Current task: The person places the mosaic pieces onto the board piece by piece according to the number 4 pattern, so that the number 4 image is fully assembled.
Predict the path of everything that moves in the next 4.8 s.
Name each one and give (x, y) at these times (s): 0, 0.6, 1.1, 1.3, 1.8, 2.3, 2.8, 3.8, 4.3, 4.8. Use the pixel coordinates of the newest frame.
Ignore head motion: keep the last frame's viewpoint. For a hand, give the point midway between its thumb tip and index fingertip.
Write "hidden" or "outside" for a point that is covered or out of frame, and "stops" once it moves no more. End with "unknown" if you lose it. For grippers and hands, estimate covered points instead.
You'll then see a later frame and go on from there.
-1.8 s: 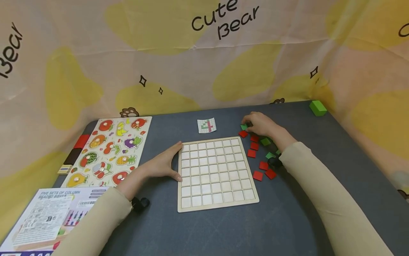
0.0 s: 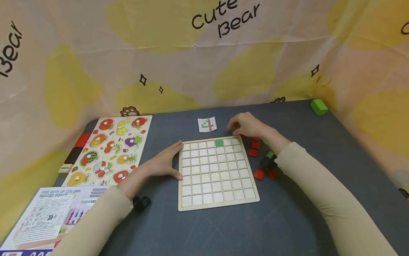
green square mosaic tile: (263, 127) (263, 127) (258, 126) (240, 129) (212, 150) stops
light green square mosaic tile: (273, 135) (273, 135) (273, 135) (273, 135) (273, 135) (273, 135) (273, 135) (270, 130) (221, 141) (204, 160)
right hand: (228, 132) (259, 127) (254, 126) (237, 129) (208, 148) (212, 148) (256, 128) (268, 129) (219, 141) (200, 157)

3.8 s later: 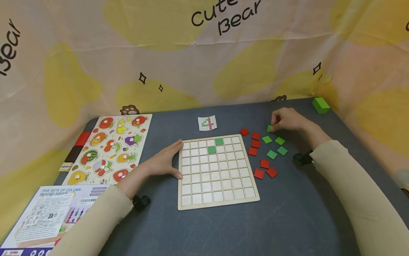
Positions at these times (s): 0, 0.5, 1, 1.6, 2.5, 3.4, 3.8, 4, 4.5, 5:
light green square mosaic tile: (271, 129) (221, 140) (204, 159) stops
light green square mosaic tile: (267, 139) (267, 139) (267, 139) (267, 139) (267, 139) (217, 144) (197, 165) (195, 168) stops
right hand: (269, 128) (219, 140) (200, 157) (212, 149) (263, 140) (216, 146) (193, 162) (192, 166) (198, 165) (251, 141)

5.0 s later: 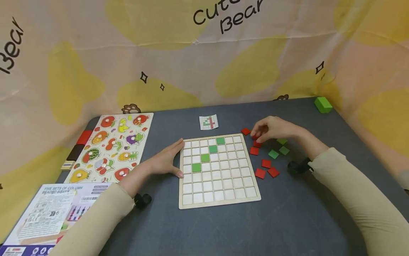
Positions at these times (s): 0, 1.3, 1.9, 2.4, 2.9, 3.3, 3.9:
green square mosaic tile: (273, 154) (221, 150) (196, 177) stops
right hand: (252, 140) (218, 159) (194, 174) (197, 172) (245, 133) (274, 136) (279, 140)

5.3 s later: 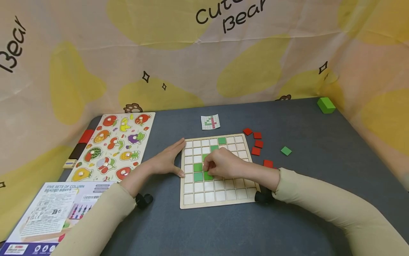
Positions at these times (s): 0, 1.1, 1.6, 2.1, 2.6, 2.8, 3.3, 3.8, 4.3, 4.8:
green square mosaic tile: (286, 151) (286, 151) (286, 151) (285, 146) (246, 154) (230, 159) (218, 174) stops
right hand: (205, 174) (270, 142) (284, 153) (282, 149) (243, 153) (227, 159) (215, 173) (223, 158) (246, 131) (249, 131)

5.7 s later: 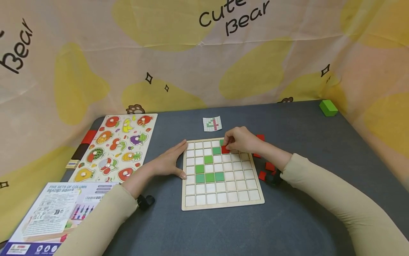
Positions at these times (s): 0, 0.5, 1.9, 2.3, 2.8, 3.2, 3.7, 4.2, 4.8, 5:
red square mosaic tile: (261, 137) hidden (244, 139) (227, 156) stops
red square mosaic tile: (261, 145) (261, 145) (261, 145) (261, 145) (261, 145) (261, 145) (261, 145) (259, 142) (228, 164) (228, 166)
right hand: (223, 149) (228, 144) (242, 140) (224, 155) (223, 158) (234, 149) (259, 145) (258, 142) (226, 162) (226, 165)

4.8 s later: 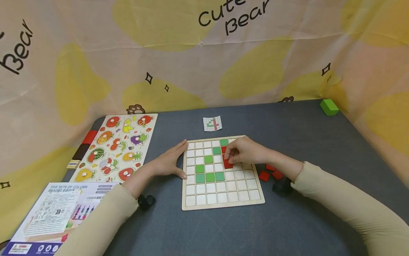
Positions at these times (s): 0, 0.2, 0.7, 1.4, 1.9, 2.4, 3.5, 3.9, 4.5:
red square mosaic tile: hidden hidden hidden (257, 153) (254, 149) (231, 169) (229, 175) stops
red square mosaic tile: (270, 167) (270, 167) (270, 167) (270, 167) (270, 167) (270, 167) (270, 167) (270, 167) (258, 160)
right hand: (226, 162) (226, 165) (231, 157) (255, 154) (252, 148) (230, 166) (257, 161) (269, 167) (256, 161)

